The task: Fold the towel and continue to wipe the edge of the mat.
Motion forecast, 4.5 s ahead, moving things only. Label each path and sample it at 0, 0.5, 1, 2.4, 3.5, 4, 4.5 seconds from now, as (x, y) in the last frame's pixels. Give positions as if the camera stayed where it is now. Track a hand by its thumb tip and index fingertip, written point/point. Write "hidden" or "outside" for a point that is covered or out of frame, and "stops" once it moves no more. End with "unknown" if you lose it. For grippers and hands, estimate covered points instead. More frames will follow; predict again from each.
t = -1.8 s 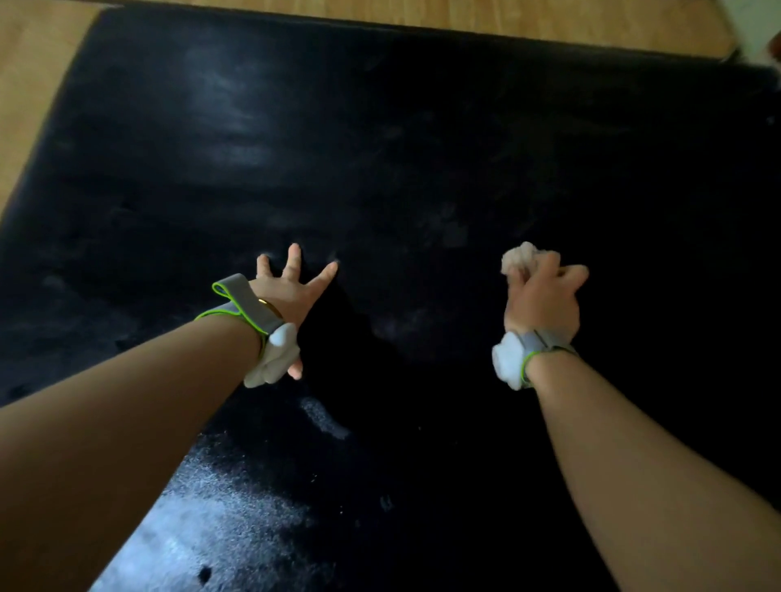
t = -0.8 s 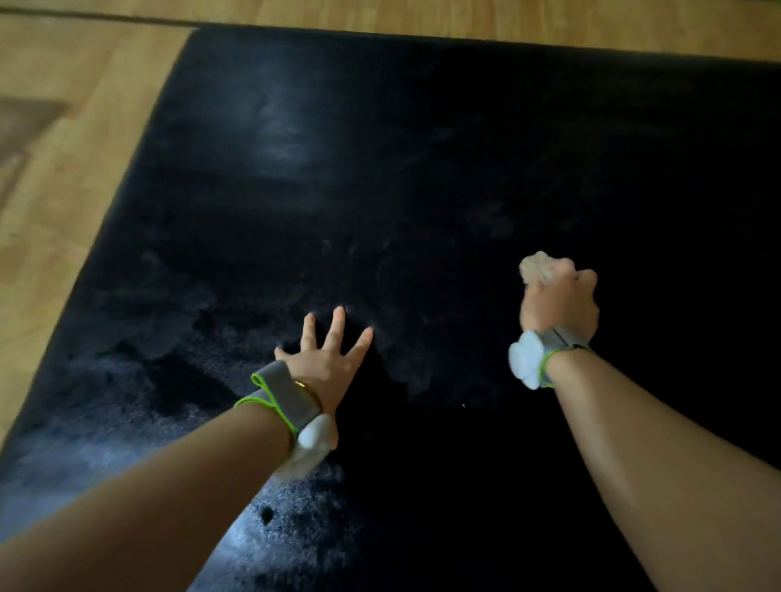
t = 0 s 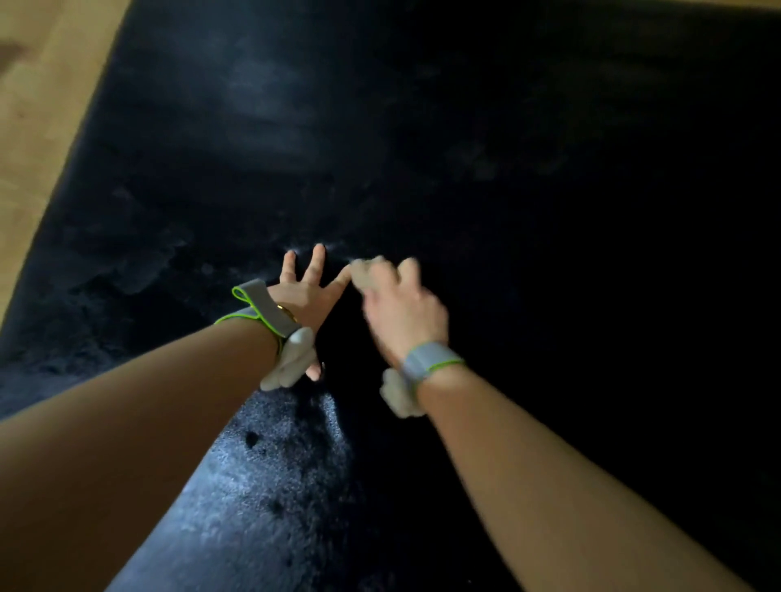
small beige towel: (365, 273) (512, 257) (577, 316) (385, 407) (498, 461) (445, 505) (502, 489)
left hand: (308, 381)/(347, 263) (305, 382)/(347, 262) (313, 382)/(353, 261) (316, 535)/(360, 383) outside/(362, 456) outside/(363, 457) outside/(352, 544)
right hand: (373, 286)/(380, 260) (507, 266)/(538, 256) (581, 326)/(602, 324) (376, 448)/(396, 423) (507, 486)/(523, 463) (452, 532)/(469, 501) (517, 515)/(529, 495)

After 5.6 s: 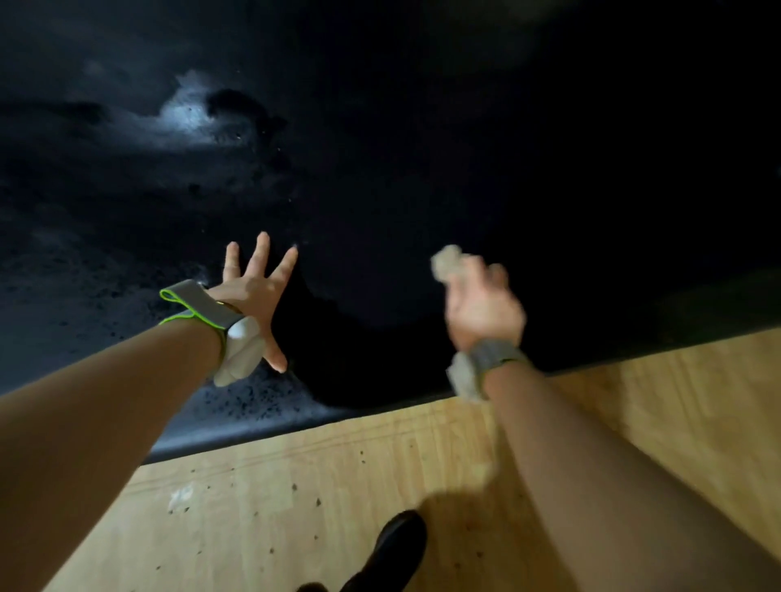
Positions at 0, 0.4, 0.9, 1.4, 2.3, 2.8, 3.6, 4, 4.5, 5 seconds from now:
small beige towel: (448, 264) (321, 333) (274, 368) (258, 355) (252, 272) (264, 239) (321, 157) (192, 209) (205, 164) (276, 119)
left hand: (279, 374)/(293, 248) (276, 383)/(282, 261) (182, 469)/(191, 326) (168, 458)/(191, 326) (167, 457)/(183, 328) (167, 458)/(184, 329) (126, 328)/(131, 194) (128, 323)/(133, 196) (131, 320)/(129, 193) (103, 217)/(115, 151)
right hand: (456, 275)/(464, 264) (331, 353)/(337, 339) (279, 402)/(293, 384) (271, 365)/(282, 333) (254, 276)/(271, 259) (269, 243)/(285, 230) (321, 161)/(340, 155) (209, 216)/(220, 212) (217, 166)/(227, 160) (277, 120)/(298, 118)

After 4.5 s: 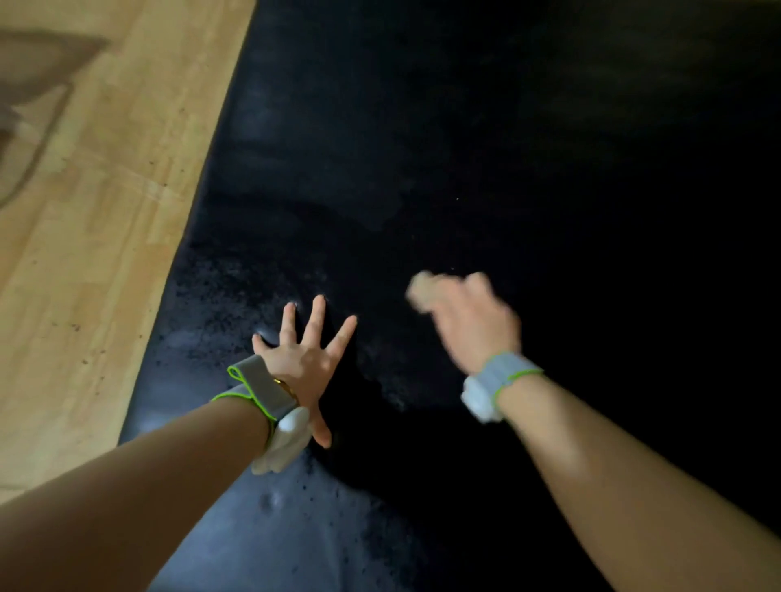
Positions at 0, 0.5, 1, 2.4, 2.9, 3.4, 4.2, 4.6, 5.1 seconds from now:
small beige towel: (422, 292) (494, 257) (361, 262) (325, 163) (343, 146) (333, 162) (364, 108) (341, 155) (335, 138)
left hand: (327, 443)/(350, 310) (330, 336)/(345, 264) (305, 300)/(336, 196) (317, 255)/(341, 200) (311, 302)/(339, 202) (234, 228)/(254, 145) (240, 213)/(256, 151) (232, 197)/(256, 149) (236, 198)/(258, 150)
right hand: (438, 300)/(442, 290) (501, 262)/(515, 258) (372, 265)/(377, 263) (332, 168)/(339, 159) (358, 149)/(366, 145) (339, 183)/(346, 166) (367, 108)/(386, 116) (343, 137)/(349, 144) (332, 148)/(352, 146)

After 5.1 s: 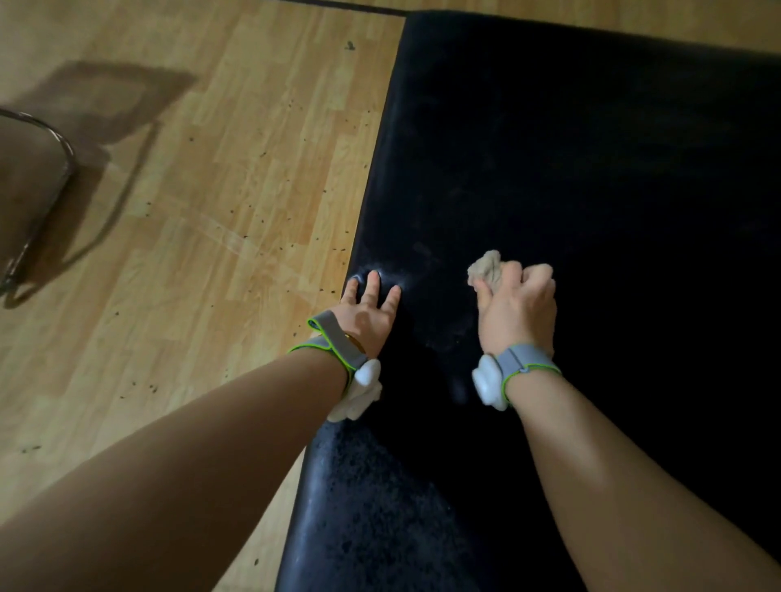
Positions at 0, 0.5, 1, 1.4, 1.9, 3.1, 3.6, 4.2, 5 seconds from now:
small beige towel: (487, 271) (524, 264) (398, 296) (430, 273) (351, 294) (421, 325) (505, 417) (434, 459) (533, 474)
left hand: (371, 338)/(396, 279) (373, 397)/(394, 281) (376, 393)/(393, 281) (356, 402)/(381, 277) (353, 392)/(314, 281) (331, 493)/(295, 373) (328, 511)/(353, 367) (300, 514)/(352, 368) outside/(353, 438)
right hand: (482, 282)/(508, 284) (540, 259)/(540, 275) (399, 312)/(411, 296) (428, 288)/(442, 285) (354, 303)/(363, 296) (415, 332)/(435, 343) (489, 434)/(515, 409) (435, 485)/(446, 477) (538, 485)/(567, 483)

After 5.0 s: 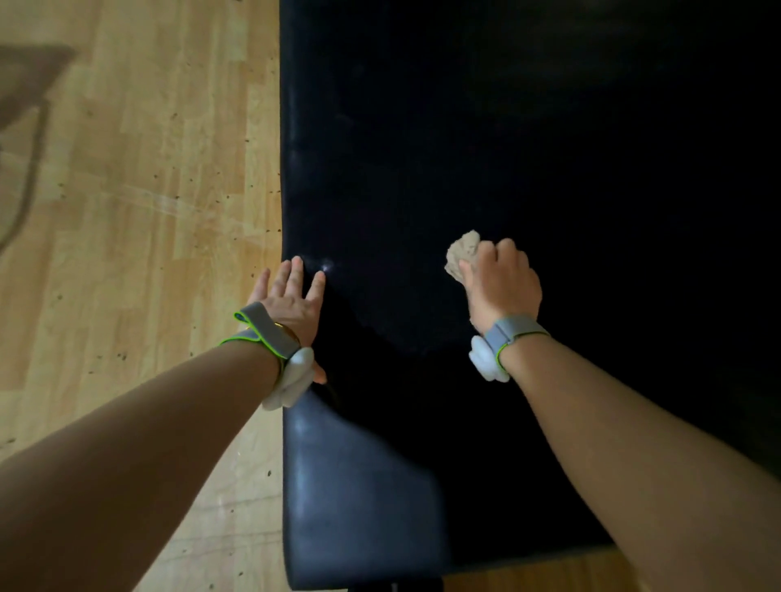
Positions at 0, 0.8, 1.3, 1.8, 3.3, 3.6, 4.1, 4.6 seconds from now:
small beige towel: (463, 256) (497, 259) (492, 272) (429, 309) (523, 361) (311, 452) (308, 431) (287, 339)
left hand: (324, 384)/(316, 265) (326, 381)/(319, 265) (326, 380)/(316, 265) (326, 382)/(314, 266) (315, 488)/(337, 353) (314, 489)/(331, 353) (319, 479)/(297, 349) (317, 478)/(271, 345)
right hand: (467, 260)/(488, 256) (506, 264)/(512, 258) (493, 276)/(508, 279) (447, 317)/(449, 317) (524, 380)/(538, 369) (327, 465)/(328, 462) (322, 442)/(328, 434) (308, 340)/(301, 324)

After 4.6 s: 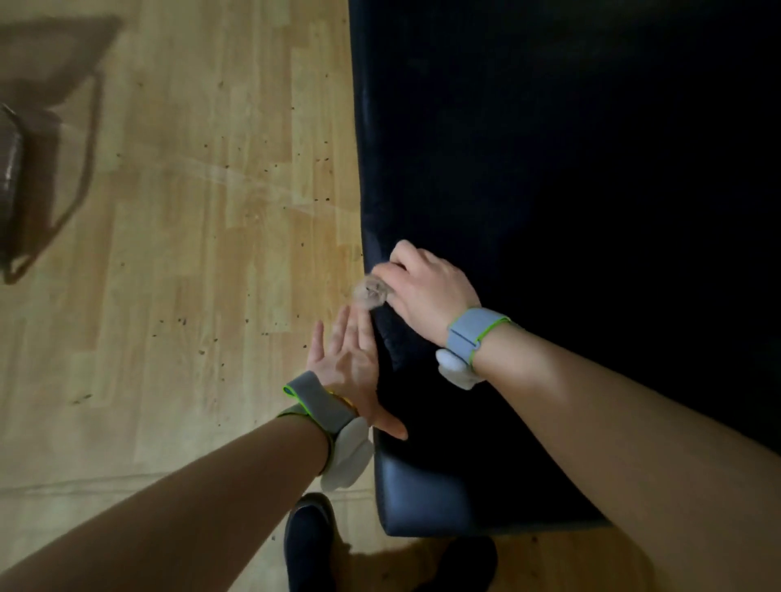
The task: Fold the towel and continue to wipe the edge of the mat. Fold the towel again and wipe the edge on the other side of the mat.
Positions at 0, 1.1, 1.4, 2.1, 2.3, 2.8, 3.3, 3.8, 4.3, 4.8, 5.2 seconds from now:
small beige towel: (372, 292) (400, 346) (554, 325) (415, 432) (551, 415) (423, 431) (531, 468) (621, 534) hidden hidden hidden
left hand: (407, 429)/(359, 297) (408, 427)/(390, 289) (393, 429)/(406, 302) (393, 416)/(409, 301) (395, 439)/(408, 306) (351, 409)/(409, 303) (354, 372)/(405, 303) (553, 524)/(562, 524) unknown
right hand: (394, 293)/(386, 277) (398, 362)/(414, 360) (563, 332)/(575, 327) (426, 462)/(424, 447) (563, 433)/(566, 420) (426, 457)/(436, 441) (522, 481)/(521, 464) (621, 534)/(641, 497) unknown

